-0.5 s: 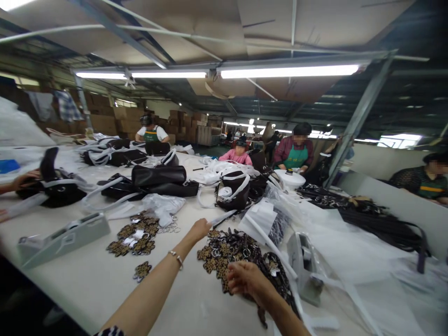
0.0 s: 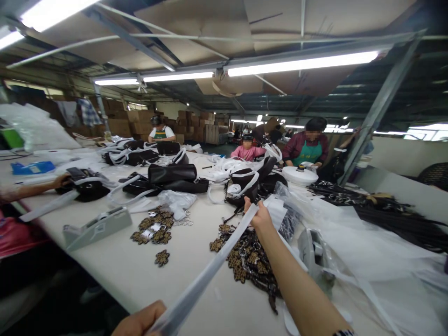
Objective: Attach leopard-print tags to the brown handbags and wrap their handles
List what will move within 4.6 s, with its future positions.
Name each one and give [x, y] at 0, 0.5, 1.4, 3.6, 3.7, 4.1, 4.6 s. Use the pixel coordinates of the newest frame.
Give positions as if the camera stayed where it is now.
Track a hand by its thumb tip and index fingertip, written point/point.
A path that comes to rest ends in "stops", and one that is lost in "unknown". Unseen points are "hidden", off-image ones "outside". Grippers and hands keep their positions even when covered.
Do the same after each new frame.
dark strap in white protective sleeve: [214, 266] [194, 274] [108, 330] outside hidden outside [93, 290]
right hand: [259, 201]/[249, 196] [229, 144]/[222, 144] [123, 155]/[115, 162] unknown

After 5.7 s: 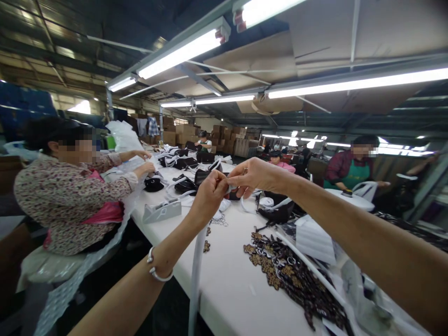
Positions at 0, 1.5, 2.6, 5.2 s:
dark strap in white protective sleeve: [203, 233] [270, 225] [328, 268] [304, 285]
left hand: [232, 177]/[226, 184] [257, 250]/[261, 255] [307, 270]/[314, 248] [292, 269]/[290, 294]
right hand: [223, 179]/[229, 184] [305, 214]/[291, 210] [347, 275]/[324, 282] [327, 265]/[306, 283]

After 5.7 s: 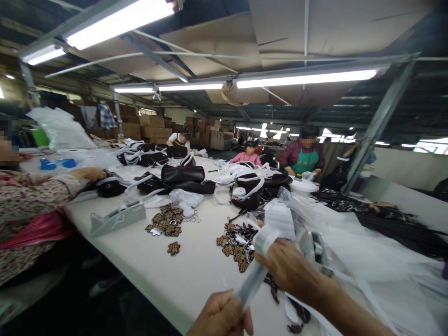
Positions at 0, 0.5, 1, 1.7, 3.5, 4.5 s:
dark strap in white protective sleeve: [260, 257] [244, 305] [267, 237] [245, 295] [273, 315] outside
left hand: [247, 299]/[253, 335] [235, 281]/[232, 291] [245, 284]/[250, 303] [233, 269]/[231, 283] unknown
right hand: [260, 257]/[256, 254] [247, 293]/[247, 330] [270, 221]/[264, 215] [252, 272]/[240, 313] outside/[286, 335] [307, 328]/outside

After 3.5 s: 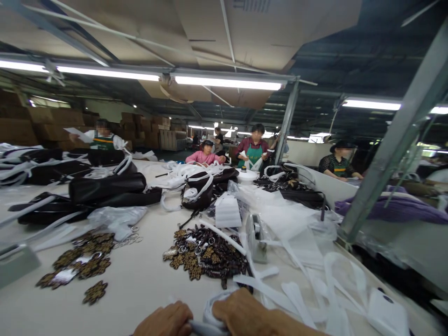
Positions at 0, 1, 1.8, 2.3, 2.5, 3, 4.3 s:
dark strap in white protective sleeve: [214, 315] outside [220, 323] [216, 318] [208, 312] [204, 308] [173, 310]
right hand: outside/[225, 328] [233, 318]/outside [228, 275]/[222, 317] [223, 268]/[222, 318] [216, 268]/[209, 307] [211, 267]/[206, 301] [181, 329]/[179, 327]

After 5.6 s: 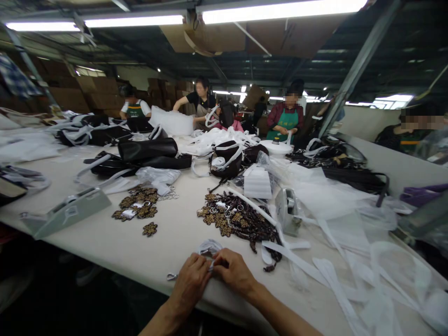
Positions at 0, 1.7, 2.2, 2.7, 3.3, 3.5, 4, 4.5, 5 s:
dark strap in white protective sleeve: [210, 254] [211, 253] [211, 254] [211, 254] [203, 245] [204, 243] [210, 249] [216, 252] [210, 252]
white wrapping strip: [301, 263] [302, 265] [309, 271] [298, 268] [273, 247] [271, 234] [221, 251] [230, 269] [215, 263]
left hand: [208, 270]/[213, 268] [211, 268]/[213, 264] [212, 269]/[214, 264] [211, 269]/[214, 264] [193, 245]/[195, 245] [191, 247]/[193, 244] [203, 253]/[211, 249] [212, 263]/[215, 262] [209, 264]/[214, 262]
right hand: [217, 267]/[214, 267] [297, 262]/[295, 259] [296, 246]/[286, 242] [273, 262]/[270, 260] [271, 255]/[270, 261] [265, 233]/[267, 233] [215, 256]/[219, 263] [217, 260]/[219, 266] [219, 279]/[211, 272]

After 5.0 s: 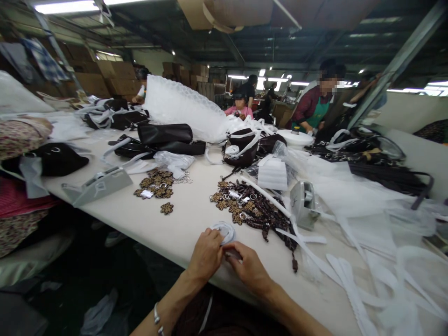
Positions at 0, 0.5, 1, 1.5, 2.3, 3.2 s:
left hand: [222, 244]/[226, 244] [221, 248]/[222, 242] [219, 234]/[219, 236] [219, 238]/[220, 241] [220, 243]/[225, 245] [224, 245]/[225, 246]
right hand: [231, 259]/[224, 252] [227, 240]/[228, 241] [226, 242]/[228, 234] [222, 240]/[226, 237] [224, 239]/[227, 240] [217, 225]/[217, 232]

